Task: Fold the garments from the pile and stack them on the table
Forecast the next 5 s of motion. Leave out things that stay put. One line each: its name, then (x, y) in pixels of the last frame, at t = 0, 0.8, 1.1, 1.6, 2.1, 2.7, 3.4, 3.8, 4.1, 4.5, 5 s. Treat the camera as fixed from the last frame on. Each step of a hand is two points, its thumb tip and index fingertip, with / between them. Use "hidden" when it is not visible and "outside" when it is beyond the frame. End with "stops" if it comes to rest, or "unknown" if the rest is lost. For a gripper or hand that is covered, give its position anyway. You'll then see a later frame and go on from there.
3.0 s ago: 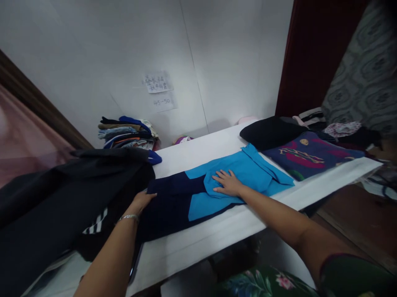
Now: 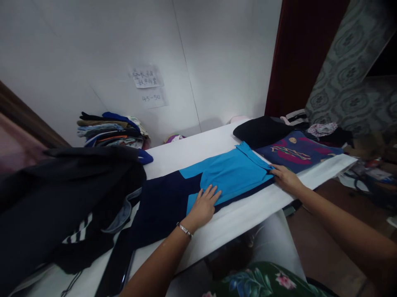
turquoise and navy hoodie: (210, 181) (208, 181) (208, 181) (208, 181) (208, 181) (208, 181) (210, 191) stops
left hand: (209, 207)/(221, 192) (218, 194)/(219, 190) (216, 196)/(218, 189) (216, 195)/(218, 188) (212, 192)/(212, 187) (175, 192)/(173, 189) (150, 216)/(152, 211) (150, 235)/(154, 219) (154, 227)/(155, 214) (147, 232)/(155, 221) (162, 203)/(164, 194)
right hand: (274, 176)/(267, 174) (242, 181)/(239, 172) (240, 168)/(238, 159) (235, 163)/(236, 156) (215, 179)/(214, 169) (217, 181)/(215, 171) (221, 177)/(216, 167) (212, 217)/(203, 210) (212, 209)/(205, 211) (216, 209)/(204, 215) (213, 214)/(208, 214)

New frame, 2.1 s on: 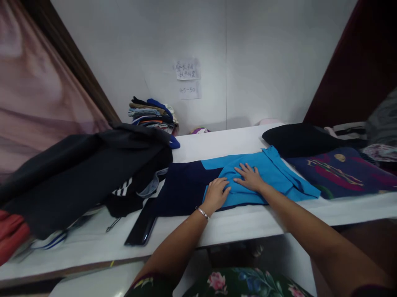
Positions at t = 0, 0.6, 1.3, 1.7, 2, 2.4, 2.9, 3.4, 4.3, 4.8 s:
left hand: (230, 188)/(231, 183) (195, 178)/(193, 176) (172, 193)/(175, 189) (170, 209)/(175, 196) (174, 203)/(176, 193) (168, 205)/(175, 198) (183, 185)/(186, 178) (181, 185)/(185, 182) (181, 173)/(178, 175) (179, 174)/(174, 171)
right hand: (235, 177)/(235, 167) (236, 180)/(235, 170) (242, 176)/(238, 166) (226, 212)/(218, 202) (227, 205)/(219, 204) (230, 205)/(219, 207) (227, 209)/(222, 208) (227, 206)/(222, 208) (213, 185)/(209, 182) (213, 185)/(208, 183)

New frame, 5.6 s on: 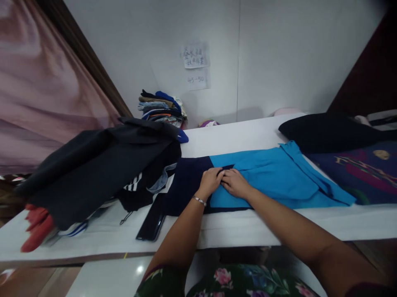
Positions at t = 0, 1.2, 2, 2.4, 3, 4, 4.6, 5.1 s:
left hand: (221, 170)/(222, 169) (231, 155)/(229, 154) (218, 159)/(215, 159) (201, 160)/(198, 163) (200, 159)/(198, 157) (227, 201)/(227, 186) (214, 201)/(223, 197) (209, 202)/(221, 196)
right hand: (221, 181)/(217, 181) (236, 170)/(234, 163) (258, 150)/(261, 153) (266, 154)/(262, 153) (265, 154)/(262, 152) (289, 204)/(277, 190) (312, 197)/(293, 186) (310, 199)/(294, 185)

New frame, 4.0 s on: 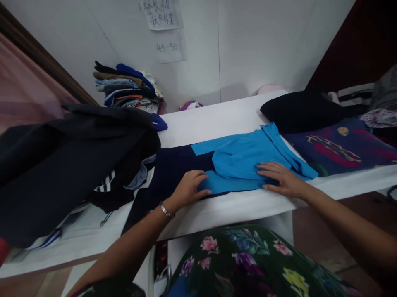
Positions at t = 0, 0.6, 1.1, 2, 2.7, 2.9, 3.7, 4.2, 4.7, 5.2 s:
left hand: (209, 189)/(209, 175) (197, 190)/(207, 185) (193, 191)/(205, 184) (225, 181)/(224, 165) (226, 181)/(224, 165) (226, 180)/(224, 165) (224, 178)/(223, 164) (223, 178)/(223, 165) (223, 178)/(221, 164) (211, 167)/(212, 164)
right hand: (264, 185)/(255, 173) (284, 175)/(269, 168) (282, 177)/(270, 166) (250, 149)/(249, 136) (253, 136)/(255, 129) (252, 137)/(255, 131) (276, 146)/(278, 141) (278, 154)/(279, 144) (253, 165)/(252, 150) unknown

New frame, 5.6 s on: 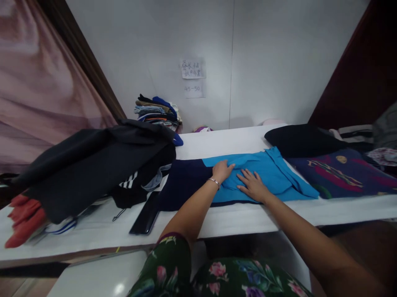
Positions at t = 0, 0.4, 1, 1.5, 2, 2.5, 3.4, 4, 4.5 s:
left hand: (233, 164)/(227, 162) (226, 164)/(225, 166) (225, 163)/(224, 160) (241, 179)/(235, 169) (241, 178)/(236, 169) (234, 178)/(235, 168) (230, 177)/(231, 168) (231, 179)/(232, 170) (212, 173)/(212, 169)
right hand: (237, 186)/(236, 175) (236, 187)/(236, 175) (235, 170)/(237, 162) (239, 165)/(239, 159) (249, 160)/(251, 156) (279, 175)/(280, 165) (292, 166)/(287, 162) (267, 178)/(264, 167) (236, 181)/(236, 171)

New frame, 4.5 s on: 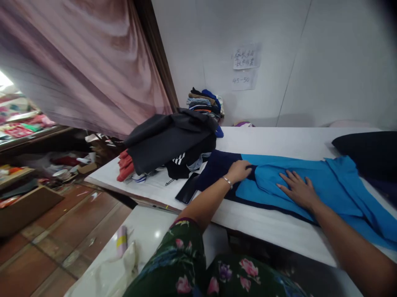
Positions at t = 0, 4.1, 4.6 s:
turquoise and navy hoodie: (272, 181) (330, 185) (329, 187)
left hand: (251, 169)/(251, 165) (361, 207)/(352, 185) (356, 216)/(351, 195)
right hand: (278, 185)/(279, 174) (328, 217)/(320, 208) (346, 187)/(346, 173)

